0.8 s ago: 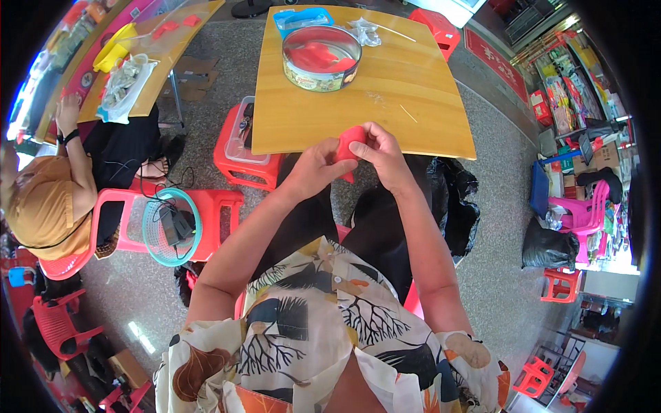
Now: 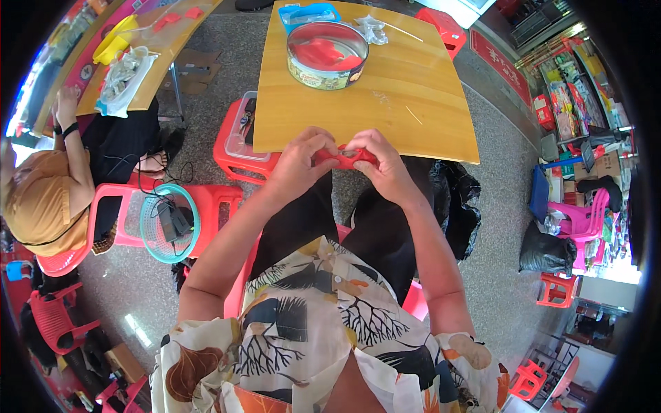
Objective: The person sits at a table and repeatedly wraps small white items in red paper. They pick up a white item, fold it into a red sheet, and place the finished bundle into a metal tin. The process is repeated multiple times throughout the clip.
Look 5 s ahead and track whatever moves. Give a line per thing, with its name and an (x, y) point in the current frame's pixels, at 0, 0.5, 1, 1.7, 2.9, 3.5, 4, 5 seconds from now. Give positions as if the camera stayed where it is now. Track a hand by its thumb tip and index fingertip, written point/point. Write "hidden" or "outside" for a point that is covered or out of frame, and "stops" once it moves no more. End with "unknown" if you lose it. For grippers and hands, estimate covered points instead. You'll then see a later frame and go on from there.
folded red paper wrapper: (345, 158) (343, 163) (332, 157) (325, 137) (334, 142) (329, 140) (326, 135) (320, 147)
left hand: (334, 164)/(331, 152) (337, 166)/(332, 152) (335, 163)/(331, 143) (329, 141)/(325, 124) (329, 146)/(341, 129) (320, 139)/(340, 130) (319, 133)/(336, 123) (325, 146)/(324, 136)
right hand: (358, 161)/(352, 149) (358, 171)/(348, 159) (341, 190)/(330, 157) (346, 165)/(347, 143) (349, 158)/(339, 145) (330, 163)/(331, 149) (326, 159)/(328, 148) (333, 162)/(344, 152)

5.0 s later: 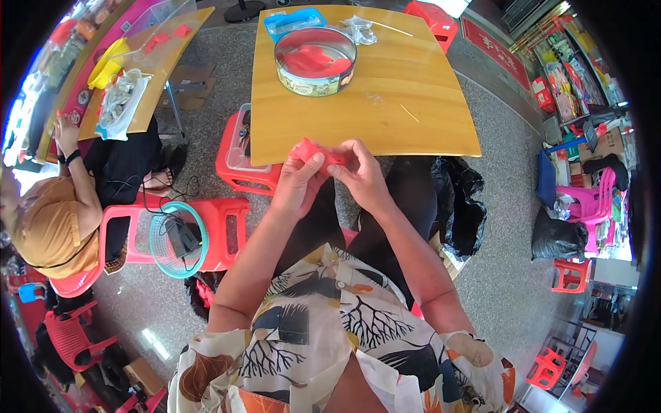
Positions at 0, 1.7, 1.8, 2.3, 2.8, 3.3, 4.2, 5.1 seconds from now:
folded red paper wrapper: (315, 156) (337, 178) (344, 153) (337, 137) (320, 163) (330, 173) (340, 145) (278, 151)
left hand: (319, 154)/(318, 144) (323, 189)/(323, 178) (310, 164)/(311, 152) (284, 178)/(285, 168) (307, 183)/(294, 151) (319, 186)/(316, 172) (339, 171)/(339, 161) (273, 147)/(278, 141)
right hand: (329, 170)/(340, 158) (341, 172)/(343, 167) (360, 145)/(357, 143) (344, 123)/(348, 124) (327, 154)/(329, 150) (338, 171)/(337, 159) (371, 142)/(368, 134) (359, 153)/(355, 152)

